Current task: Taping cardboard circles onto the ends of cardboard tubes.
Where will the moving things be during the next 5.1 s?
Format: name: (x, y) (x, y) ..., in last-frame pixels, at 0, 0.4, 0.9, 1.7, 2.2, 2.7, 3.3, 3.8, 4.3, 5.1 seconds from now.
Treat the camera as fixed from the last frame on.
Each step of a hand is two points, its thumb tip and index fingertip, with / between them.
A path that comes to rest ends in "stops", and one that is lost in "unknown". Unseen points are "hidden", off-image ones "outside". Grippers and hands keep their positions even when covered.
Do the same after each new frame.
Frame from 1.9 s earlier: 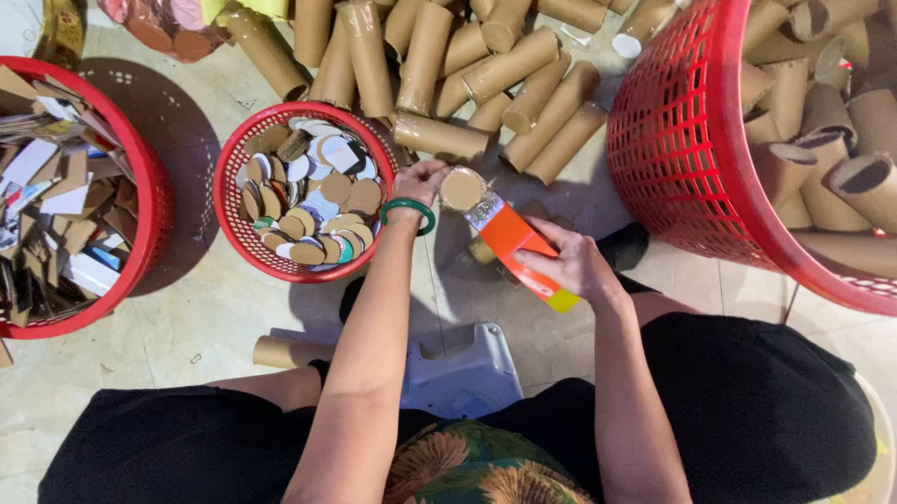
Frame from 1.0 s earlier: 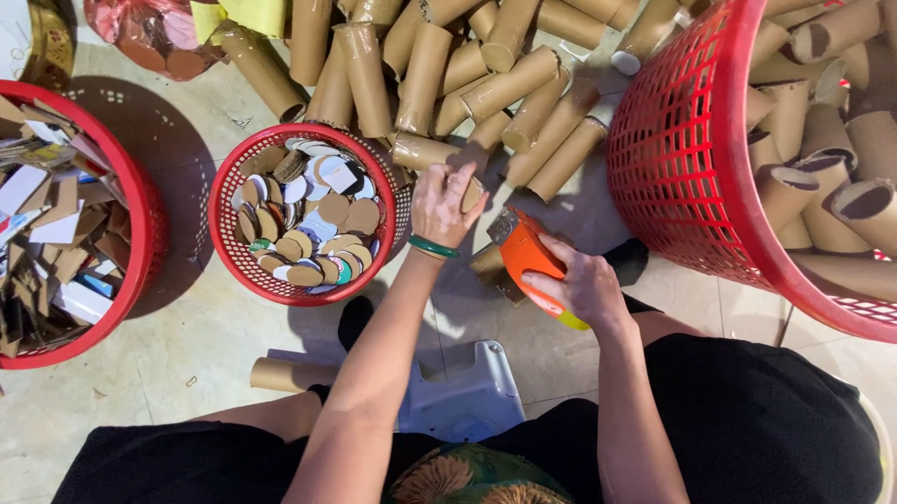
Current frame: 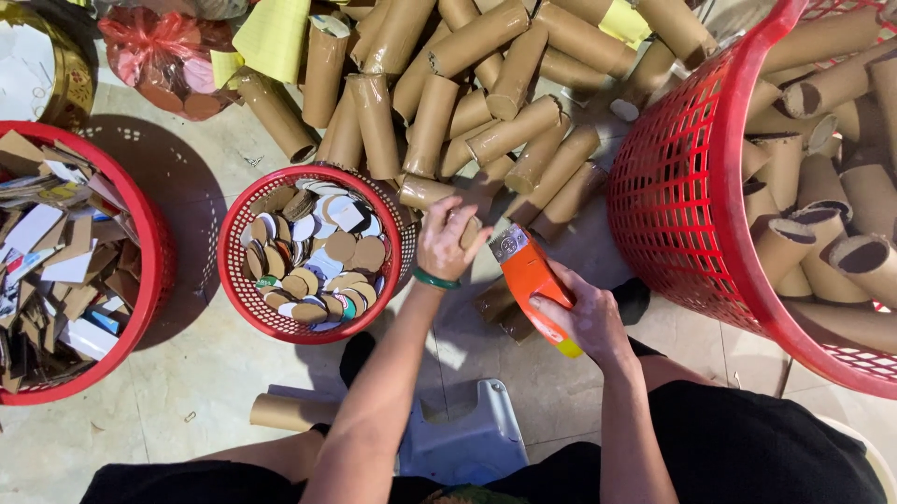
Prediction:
orange tape dispenser: (535, 287) (540, 279) (577, 288) (594, 278) (591, 289) (583, 288) (528, 294) (520, 292) (548, 301) (507, 272)
pair of cardboard tubes: (503, 311) (503, 311) (503, 311) (532, 294) (515, 270) (530, 129) hidden hidden hidden hidden
heap of taped cardboard tubes: (474, 119) (474, 119) (474, 119) (474, 119) (474, 119) (474, 119) (474, 119) (474, 119) (474, 119) (471, 97)
left hand: (490, 227)/(471, 207) (504, 231)/(464, 206) (476, 257)/(450, 233) (531, 336)/(510, 300) (510, 312)/(495, 281) (465, 86)/(433, 29) (502, 274)/(504, 281) (480, 288)/(482, 281) (459, 249)/(448, 253) (402, 179)/(430, 177)
right hand: (534, 300)/(544, 261) (539, 295)/(551, 258) (579, 289)/(602, 255) (589, 283)/(611, 252) (587, 287)/(608, 256) (579, 286)/(598, 254) (525, 302)/(543, 267) (495, 324)/(512, 274) (519, 335)/(531, 286) (515, 180)/(513, 189)

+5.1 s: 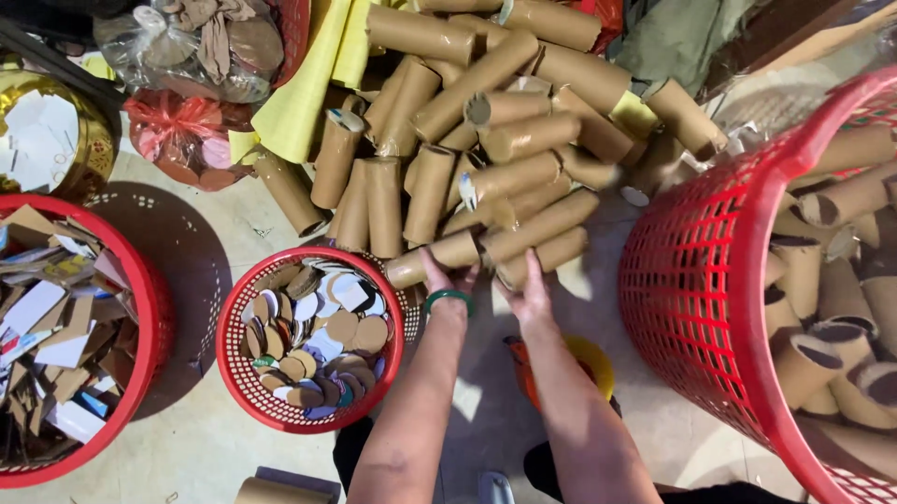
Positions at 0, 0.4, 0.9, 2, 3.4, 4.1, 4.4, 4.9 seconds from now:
heap of taped cardboard tubes: (491, 182) (466, 92) (477, 91) (484, 104) (490, 98) (499, 94) stops
left hand: (416, 245)/(443, 241) (410, 92)/(421, 98) (468, 160)/(454, 140) (475, 243)/(474, 240) (502, 212)/(476, 182) (785, 288)/(796, 246) (824, 324)/(824, 274) (821, 352)/(775, 290)
right hand: (530, 250)/(527, 254) (482, 110)/(501, 100) (490, 150)/(498, 134) (495, 300)/(499, 277) (527, 201)/(530, 179) (835, 297)/(852, 280) (885, 339)/outside (836, 321)/(877, 318)

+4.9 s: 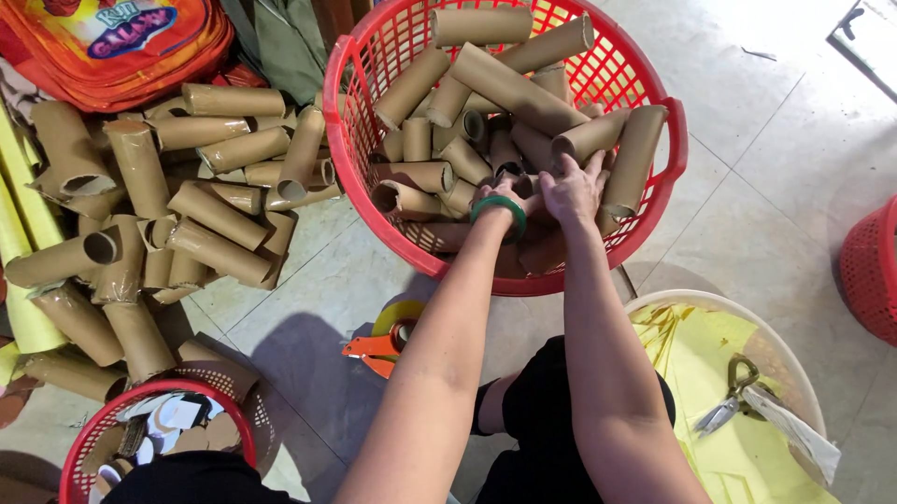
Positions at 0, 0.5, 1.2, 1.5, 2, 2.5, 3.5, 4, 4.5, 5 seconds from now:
bunch of open cardboard tubes: (554, 168) (555, 164) (294, 241) (295, 311) (314, 316) (314, 316) (314, 316) hidden hidden hidden
bunch of open cardboard tubes: hidden hidden hidden hidden (526, 158) (566, 139) (463, 96) (247, 237) (149, 393) (149, 393)
left hand: (551, 203)/(506, 180) (538, 215)/(499, 170) (307, 299)/(252, 291) (323, 258)/(296, 240) (505, 175)/(502, 145) (537, 182)/(510, 146) (410, 140)/(389, 95) (238, 281)/(216, 259) (370, 202)/(351, 180) (441, 156)/(424, 121)
right hand: (540, 176)/(564, 151) (560, 159)/(608, 134) (331, 249)/(340, 203) (327, 267)/(334, 225) (510, 157)/(551, 120) (543, 177)/(613, 136) (473, 160)/(540, 70) (279, 279)/(283, 208) (413, 162)/(443, 105) (427, 142)/(500, 103)

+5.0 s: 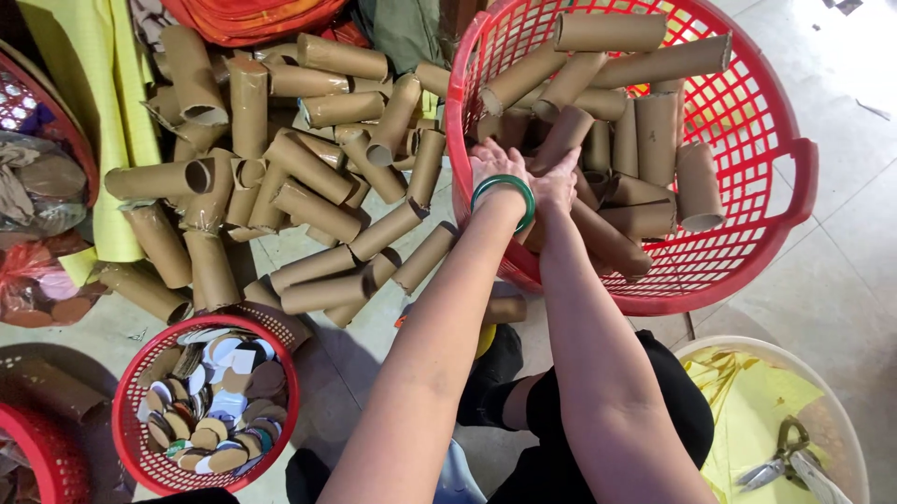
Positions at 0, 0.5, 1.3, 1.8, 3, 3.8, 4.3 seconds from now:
orange tape dispenser: (484, 336) (484, 336) (484, 336) (433, 318) (396, 301) (387, 317) (377, 322)
long cardboard tube: (561, 140) (549, 120) (318, 259) (300, 343) (347, 349) (318, 370) (318, 369)
left hand: (519, 179)/(512, 142) (512, 169)/(513, 145) (337, 296)/(261, 261) (327, 340)/(281, 324) (359, 365)/(325, 339) (341, 377)/(282, 357) (262, 368)/(256, 347)
right hand: (508, 162)/(587, 142) (524, 165)/(552, 156) (347, 290)/(356, 243) (401, 343)/(414, 310) (388, 321)/(398, 287) (378, 338)/(388, 299) (368, 344)/(377, 306)

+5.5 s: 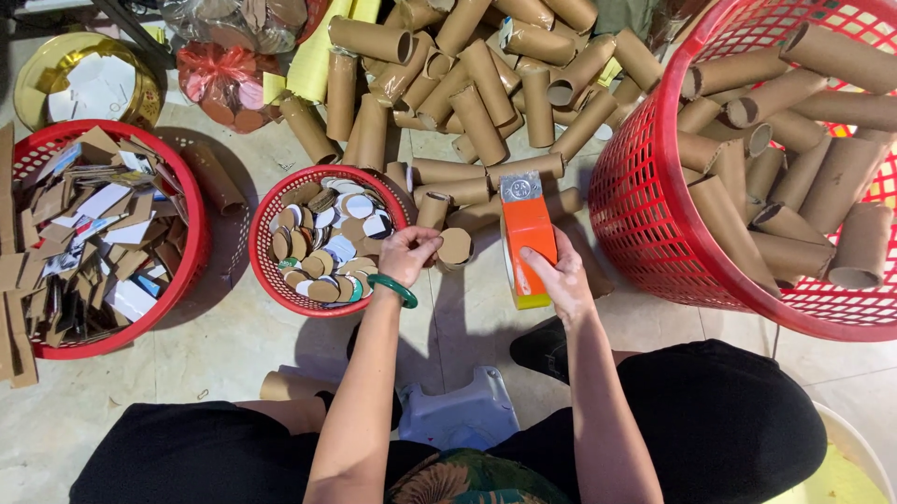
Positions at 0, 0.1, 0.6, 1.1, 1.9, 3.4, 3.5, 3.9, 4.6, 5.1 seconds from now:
orange tape dispenser: (528, 238) (530, 240) (531, 253) (524, 279) (514, 284) (529, 273) (525, 274) (520, 272) (554, 301) (523, 297)
left hand: (439, 240)/(437, 236) (441, 240)/(440, 236) (443, 240)/(435, 234) (470, 225)/(479, 227) (437, 232)/(430, 229) (454, 231)/(465, 228) (459, 239)/(468, 243) (459, 228)/(470, 232) (409, 233)/(408, 238) (489, 260)/(463, 232)
right hand: (524, 251)/(534, 226) (526, 253)/(535, 228) (531, 264)/(537, 236) (540, 308)/(533, 256) (511, 301)/(518, 262) (551, 307)/(536, 253) (545, 308)/(531, 254) (538, 303)/(527, 251) (558, 318)/(552, 277) (511, 307)/(520, 270)

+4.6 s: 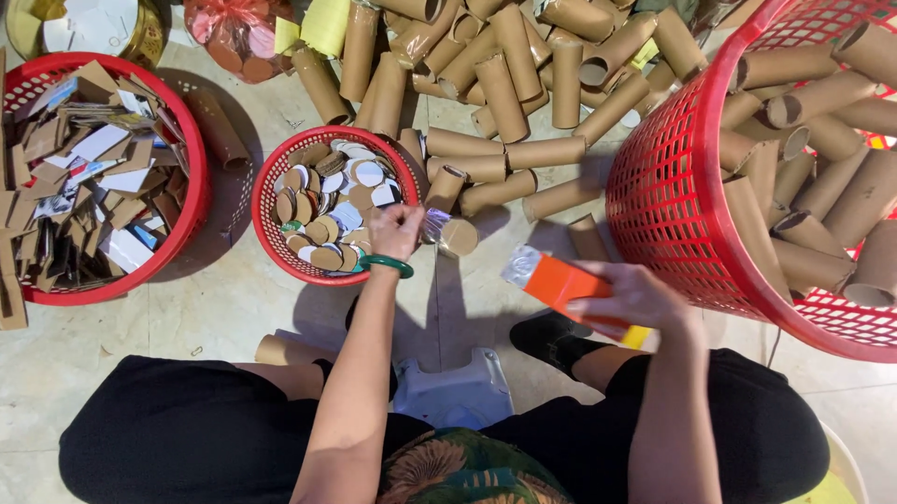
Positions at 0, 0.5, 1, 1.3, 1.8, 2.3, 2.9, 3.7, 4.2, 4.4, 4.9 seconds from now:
orange tape dispenser: (568, 291) (536, 284) (552, 267) (542, 277) (548, 278) (544, 268) (515, 219) (506, 222) (512, 224) (515, 225) (522, 236)
long cardboard tube: (457, 239) (472, 238) (483, 213) (494, 213) (463, 211) (463, 6) (470, 130) stops
brown cardboard circle: (460, 237) (475, 237) (485, 213) (496, 210) (454, 145) outside (408, 117) stops
open cardboard tube: (443, 192) (443, 192) (443, 192) (443, 192) (443, 192) (444, 187) (458, 226) (464, 233) stops
brown cardboard circle: hidden hidden hidden hidden hidden hidden (383, 216) (383, 224) (431, 218) (463, 229) (465, 230)
left hand: (420, 209)/(418, 214) (503, 244)/(479, 213) (510, 219)/(478, 193) (518, 224)/(487, 197) (466, 179)/(439, 178) (469, 194)/(460, 165) (464, 242)/(452, 209) (384, 243)/(384, 239) (418, 210)/(422, 207) (449, 226)/(447, 223) (454, 228)/(444, 223)
right hand: (571, 309)/(566, 266) (523, 294)/(534, 257) (519, 291)/(539, 237) (516, 293)/(537, 246) (530, 294)/(546, 252) (527, 288)/(546, 246) (512, 235)/(533, 202) (503, 232)/(520, 203) (510, 234)/(526, 205) (512, 236)/(528, 207) (518, 247)/(530, 217)

